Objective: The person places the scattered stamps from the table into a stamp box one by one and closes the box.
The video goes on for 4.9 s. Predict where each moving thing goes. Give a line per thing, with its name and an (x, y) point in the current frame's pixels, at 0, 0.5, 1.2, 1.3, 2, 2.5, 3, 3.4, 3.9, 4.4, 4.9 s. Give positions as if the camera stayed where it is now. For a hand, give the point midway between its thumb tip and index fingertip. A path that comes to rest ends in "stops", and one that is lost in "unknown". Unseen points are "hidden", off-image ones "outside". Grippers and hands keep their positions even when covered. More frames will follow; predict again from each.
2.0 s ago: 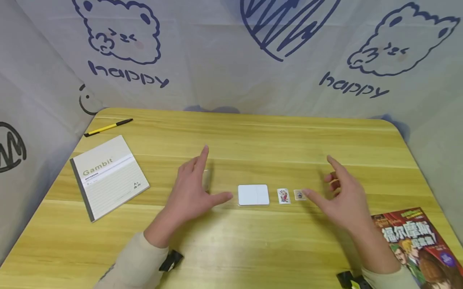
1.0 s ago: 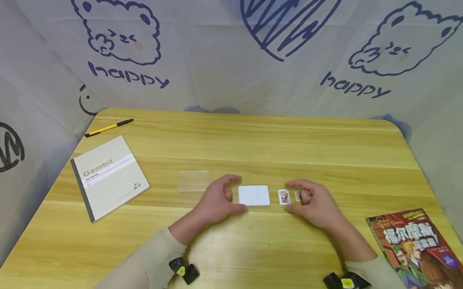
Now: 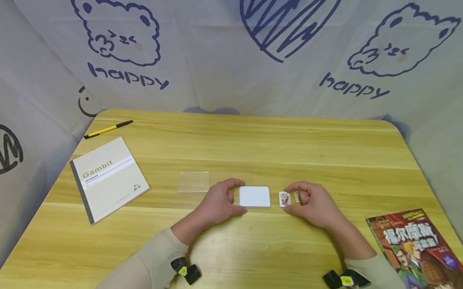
white stamp with red picture: (285, 198) (276, 194) (254, 195) stops
right hand: (280, 198) (272, 193) (251, 194) (250, 194) (249, 195) (274, 192) (293, 193) (294, 195) stops

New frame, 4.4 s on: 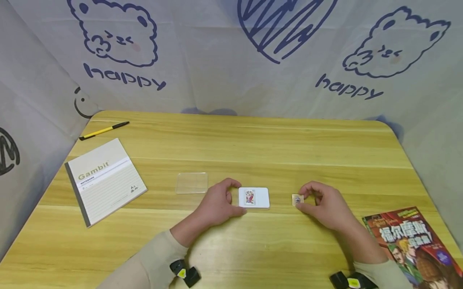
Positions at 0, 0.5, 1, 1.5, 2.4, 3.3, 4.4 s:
small tan stamp: (298, 200) (297, 199) (282, 198) (268, 198) (264, 197) stops
left hand: (241, 196) (241, 196) (241, 196) (241, 196) (241, 196) (238, 195) (186, 186)
right hand: (292, 197) (291, 198) (278, 197) (266, 197) (261, 196) stops

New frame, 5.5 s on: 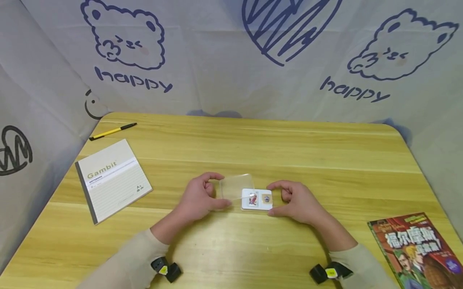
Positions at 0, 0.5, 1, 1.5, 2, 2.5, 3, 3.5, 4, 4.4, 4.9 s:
clear plastic box lid: (237, 187) (256, 193) (257, 197) stops
left hand: (226, 188) (245, 193) (246, 195) stops

